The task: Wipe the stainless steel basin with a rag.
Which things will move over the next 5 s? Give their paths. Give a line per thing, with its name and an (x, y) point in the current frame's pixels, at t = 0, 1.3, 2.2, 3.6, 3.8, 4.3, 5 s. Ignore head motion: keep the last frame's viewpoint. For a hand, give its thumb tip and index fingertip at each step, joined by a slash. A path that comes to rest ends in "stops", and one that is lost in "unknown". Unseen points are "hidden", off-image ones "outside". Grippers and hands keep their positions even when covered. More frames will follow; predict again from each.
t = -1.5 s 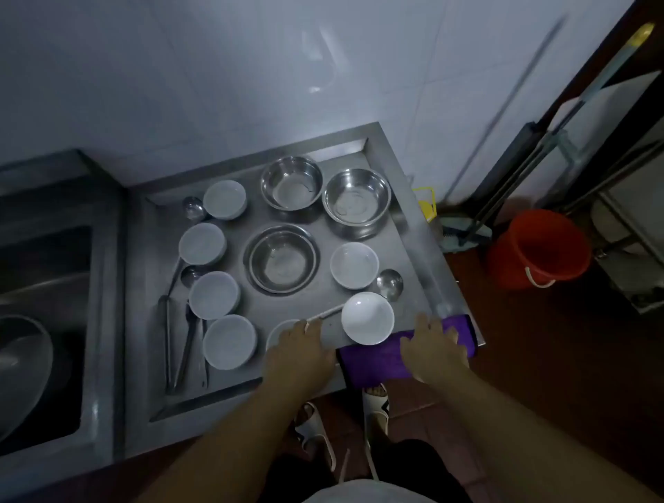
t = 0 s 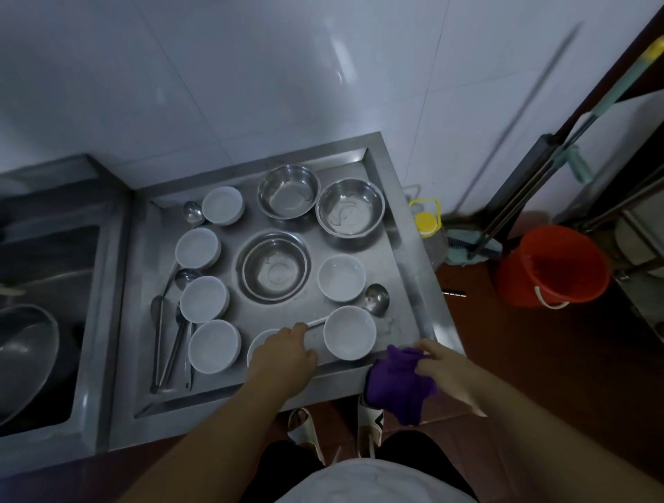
purple rag: (398, 382) (367, 258) (383, 242) (87, 192) (47, 218) (54, 140) outside
stainless steel basin: (350, 209) (350, 209) (332, 215) (95, 168) (66, 170) (77, 178) (127, 151)
left hand: (309, 347)/(304, 328) (319, 223)/(316, 230) (311, 220)/(312, 222) (40, 222)/(53, 169) outside/(28, 170) outside/(41, 189) outside/(94, 164)
right hand: (420, 371)/(408, 361) (378, 250)/(374, 252) (399, 234)/(394, 233) (90, 217)/(96, 185) (58, 244)/(45, 221) (70, 178)/(38, 105) (51, 162)/outside

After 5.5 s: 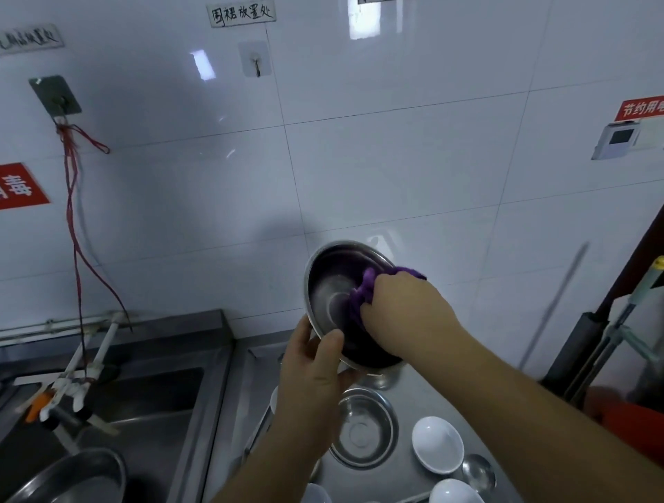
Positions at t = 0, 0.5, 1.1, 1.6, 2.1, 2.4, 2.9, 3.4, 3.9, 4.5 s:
purple rag: (371, 288) (365, 342) (366, 344) (402, 352) (417, 367) (407, 386) (423, 356) (340, 347) (374, 317) (383, 367)
stainless steel basin: (355, 305) (359, 323) (357, 324) (373, 351) (378, 341) (367, 346) (335, 354) (348, 378) (358, 386) (336, 349)
left hand: (344, 333)/(341, 310) (362, 358)/(345, 311) (360, 372)/(344, 317) (365, 403)/(349, 331) (324, 380)/(327, 364) (323, 355)/(343, 349) (304, 332)/(321, 334) (337, 355)/(350, 351) (334, 357)/(342, 395) (302, 326)/(321, 326)
right hand: (367, 292)/(382, 299) (362, 329)/(355, 341) (374, 336)/(371, 350) (411, 298)/(367, 322) (412, 318)/(392, 318) (403, 330)/(380, 336) (434, 329)/(423, 328) (342, 379)/(329, 341) (374, 309)/(371, 319) (383, 355)/(373, 352)

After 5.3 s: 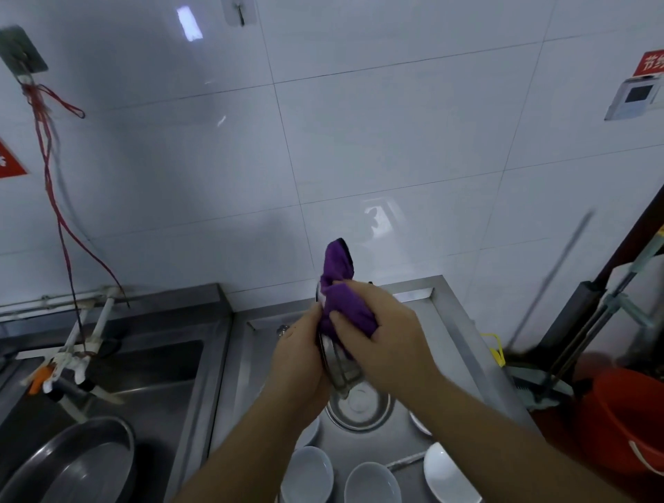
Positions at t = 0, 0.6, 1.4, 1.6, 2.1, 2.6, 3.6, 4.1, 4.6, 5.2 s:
purple rag: (341, 294) (387, 310) (375, 287) (401, 283) (403, 338) (393, 327) (385, 362) (430, 373) (484, 338) (482, 323)
stainless steel basin: (339, 347) (349, 339) (389, 378) (377, 363) (341, 326) (350, 335) (323, 345) (370, 357) (427, 335) (434, 344)
left hand: (318, 307)/(347, 307) (322, 322)/(340, 319) (352, 361)/(378, 359) (335, 346)/(357, 348) (314, 320)/(334, 311) (359, 364)/(375, 370) (267, 343)/(268, 344) (324, 365)/(333, 367) (392, 337)/(398, 337) (406, 354)/(406, 358)
right hand: (333, 312)/(332, 283) (384, 296)/(376, 294) (370, 286)/(365, 286) (400, 272)/(391, 275) (400, 315)/(393, 315) (385, 299)/(387, 295) (362, 350)/(366, 341) (413, 355)/(414, 356) (463, 332)/(485, 345) (468, 331)/(482, 322)

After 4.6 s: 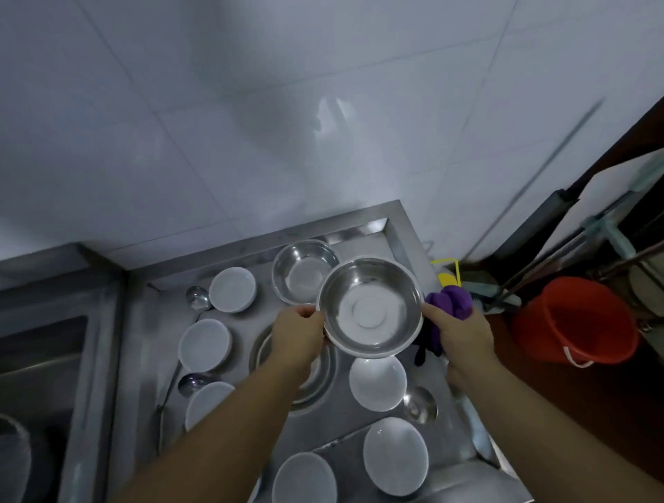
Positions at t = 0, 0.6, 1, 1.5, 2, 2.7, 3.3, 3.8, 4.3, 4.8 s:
purple rag: (444, 314) (443, 279) (423, 280) (408, 271) (387, 292) (169, 402) (60, 478) (75, 468) outside outside
stainless steel basin: (370, 308) (383, 301) (381, 300) (383, 310) stops
stainless steel basin: (305, 272) (305, 272) (305, 272) (308, 271) (299, 281) (211, 416) outside (62, 462) outside outside
left hand: (323, 317)/(331, 318) (348, 317)/(349, 321) (354, 315)/(355, 320) (304, 307)/(307, 306) (285, 303)/(284, 302) (156, 429)/(174, 412) outside outside outside outside
right hand: (418, 308)/(445, 320) (425, 288)/(443, 280) (409, 293)/(425, 288) (394, 288)/(408, 280) (373, 311)/(384, 299) (161, 444)/(156, 397) outside/(52, 486) (75, 479)/(90, 479) outside outside

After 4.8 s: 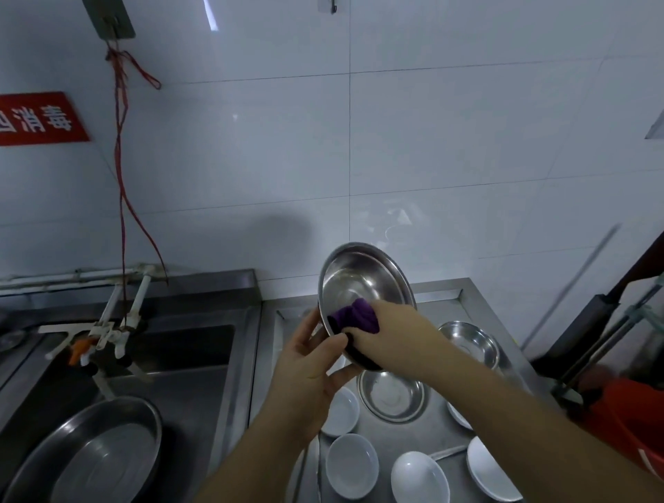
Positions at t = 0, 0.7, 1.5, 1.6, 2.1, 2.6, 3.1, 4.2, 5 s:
purple rag: (355, 319) (383, 264) (391, 296) (401, 301) (426, 340) (404, 365) (372, 301) (375, 357) (365, 280)
stainless steel basin: (366, 303) (365, 296) (361, 319) (365, 313) (372, 311) (332, 314) (341, 350) (333, 315) (341, 335)
left hand: (348, 338)/(339, 307) (348, 330)/(338, 305) (366, 363)/(347, 307) (359, 366)/(341, 306) (313, 345)/(305, 314) (286, 317)/(306, 306) (320, 320)/(342, 322) (295, 304)/(316, 292) (304, 320)/(324, 309)
right hand: (346, 332)/(365, 336) (381, 287)/(387, 270) (387, 278)/(369, 280) (399, 276)/(373, 277) (414, 295)/(398, 291) (426, 317)/(384, 331) (365, 300)/(366, 266) (375, 328)/(360, 328) (357, 273)/(357, 266)

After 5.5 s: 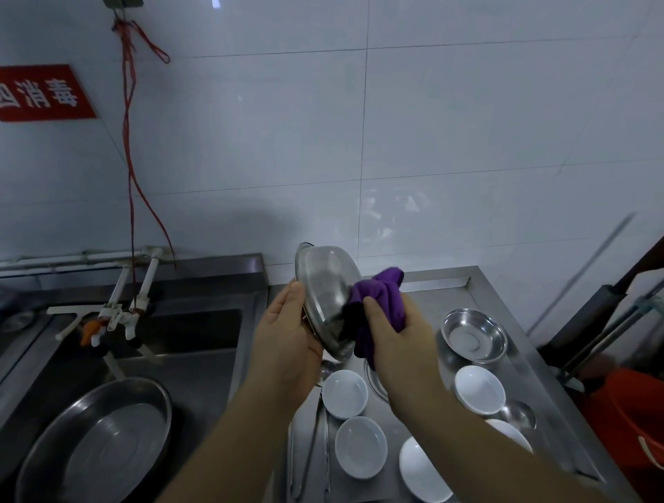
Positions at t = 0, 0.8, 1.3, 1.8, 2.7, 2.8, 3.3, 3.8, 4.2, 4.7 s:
purple rag: (376, 305) (391, 306) (417, 312) (436, 340) (567, 341) (573, 333) (557, 315) (525, 324) (515, 325) (516, 313)
stainless steel basin: (329, 300) (357, 303) (353, 310) (374, 328) (490, 336) (500, 330) (501, 327) (479, 332) (472, 330) (466, 326)
left hand: (294, 288)/(310, 278) (349, 311)/(375, 296) (377, 352)/(390, 333) (347, 315)/(346, 291) (446, 333)/(460, 331) (464, 328)/(473, 328) (474, 329)/(469, 326) (454, 328)/(452, 327) (448, 329)/(452, 322) (441, 332)/(429, 326)
right hand: (370, 298)/(366, 298) (380, 276)/(370, 285) (392, 283)/(394, 294) (414, 329)/(411, 323) (547, 334)/(550, 328) (556, 327)/(557, 322) (544, 321)/(549, 317) (515, 334)/(520, 326) (506, 333)/(514, 328) (503, 318)/(515, 314)

